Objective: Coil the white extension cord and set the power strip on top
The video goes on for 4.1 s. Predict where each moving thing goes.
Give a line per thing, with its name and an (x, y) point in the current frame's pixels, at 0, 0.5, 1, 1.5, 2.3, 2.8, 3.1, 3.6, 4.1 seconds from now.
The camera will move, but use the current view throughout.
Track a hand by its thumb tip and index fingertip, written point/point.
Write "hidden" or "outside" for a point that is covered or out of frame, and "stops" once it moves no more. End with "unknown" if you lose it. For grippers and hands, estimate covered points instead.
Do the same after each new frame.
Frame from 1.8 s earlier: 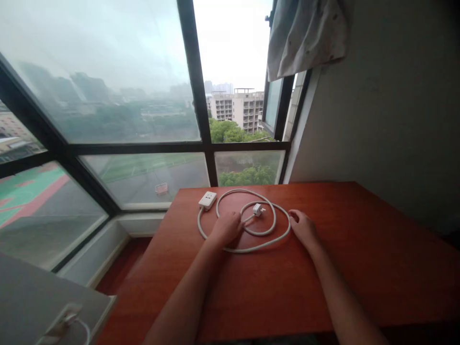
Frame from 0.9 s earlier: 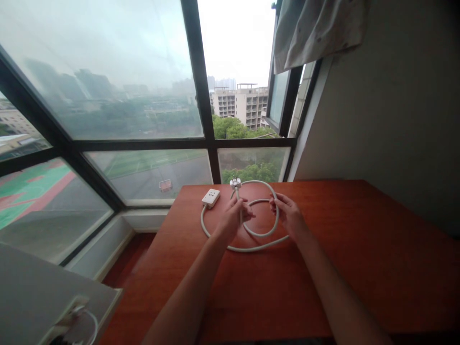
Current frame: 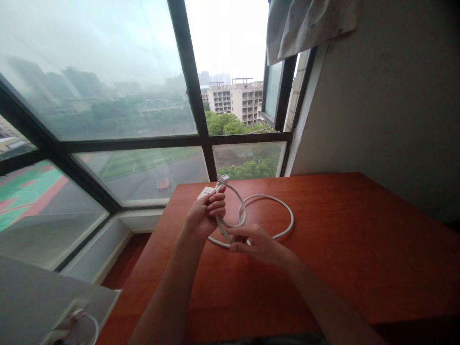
white extension cord with power strip: (243, 217) (240, 218) (240, 217) (253, 216) (235, 219) (234, 215) (232, 211) (237, 227) (245, 229)
left hand: (218, 192)/(221, 189) (206, 189)/(208, 189) (206, 190)/(209, 190) (226, 196)/(228, 199) (228, 202)/(230, 207) (208, 188)/(210, 192) (202, 194)/(202, 201) (213, 227)/(213, 239) (226, 229)/(227, 237)
right hand: (231, 250)/(222, 236) (282, 206)/(282, 200) (290, 192)/(285, 197) (314, 186)/(309, 182) (245, 246)/(243, 252) (264, 223)/(257, 225) (262, 213)/(260, 218) (269, 208)/(265, 207) (287, 209)/(282, 200)

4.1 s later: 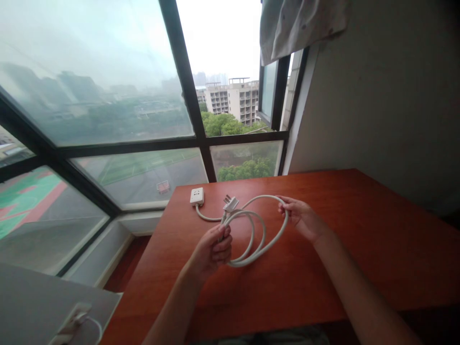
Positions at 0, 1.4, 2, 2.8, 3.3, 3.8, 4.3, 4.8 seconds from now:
white extension cord with power strip: (244, 228) (247, 213) (250, 209) (252, 199) (239, 199) (230, 210) (231, 217) (230, 220)
left hand: (225, 229)/(226, 237) (227, 229)/(228, 236) (228, 214)/(229, 220) (245, 174)/(251, 182) (221, 172)/(223, 180) (205, 196)/(203, 200) (209, 208)/(206, 211) (210, 210)/(206, 213)
right hand: (284, 207)/(279, 199) (259, 146)/(256, 147) (288, 145)/(279, 145) (258, 172)/(255, 168) (273, 172)/(267, 171) (251, 205)/(249, 198) (254, 211)/(250, 203) (250, 212)/(247, 207)

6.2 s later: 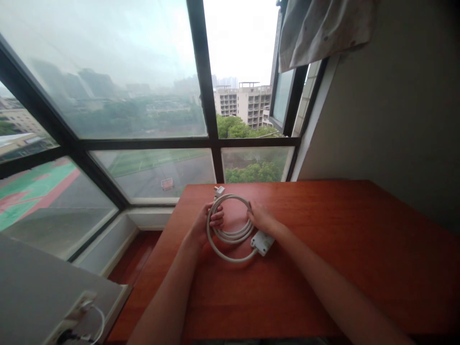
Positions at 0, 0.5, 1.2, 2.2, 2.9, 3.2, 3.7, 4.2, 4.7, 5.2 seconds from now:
white extension cord with power strip: (234, 228) (234, 229) (232, 229) (230, 231) (231, 234) (232, 234) (242, 230) (245, 232) stops
left hand: (218, 205)/(218, 211) (216, 200)/(218, 211) (214, 206)/(217, 212) (213, 206)/(221, 212) (216, 209)/(218, 212) (218, 208)/(218, 213) (228, 215)/(226, 220) (235, 219)/(230, 223) stops
right hand: (249, 213)/(248, 209) (248, 214)/(249, 205) (255, 221)/(258, 224) (245, 212)/(247, 211) (244, 214)/(243, 211) (252, 223)/(262, 212) (262, 223)/(266, 202) (260, 220)/(260, 200) (259, 217)/(258, 198) (254, 217)/(259, 200)

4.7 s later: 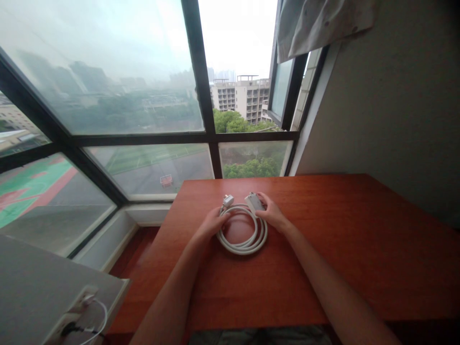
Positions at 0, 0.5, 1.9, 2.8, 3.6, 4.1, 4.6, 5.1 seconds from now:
left hand: (233, 216)/(229, 218) (232, 216)/(230, 221) (241, 218)/(236, 219) (232, 220)/(232, 216) (225, 220)/(231, 211) (227, 225)/(220, 220) (223, 226)/(222, 224) (223, 226)/(222, 223)
right hand: (256, 212)/(256, 193) (251, 211)/(257, 195) (267, 203)/(276, 187) (237, 266)/(237, 252) (242, 259)/(240, 252) (255, 213)/(253, 212) (255, 213)/(251, 212) (261, 212)/(267, 204)

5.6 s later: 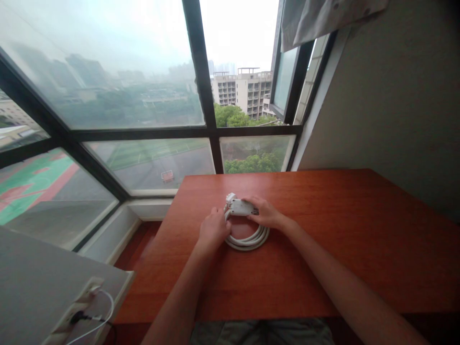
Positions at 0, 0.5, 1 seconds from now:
right hand: (249, 218)/(240, 201) (254, 219)/(248, 200) (260, 219)/(264, 216)

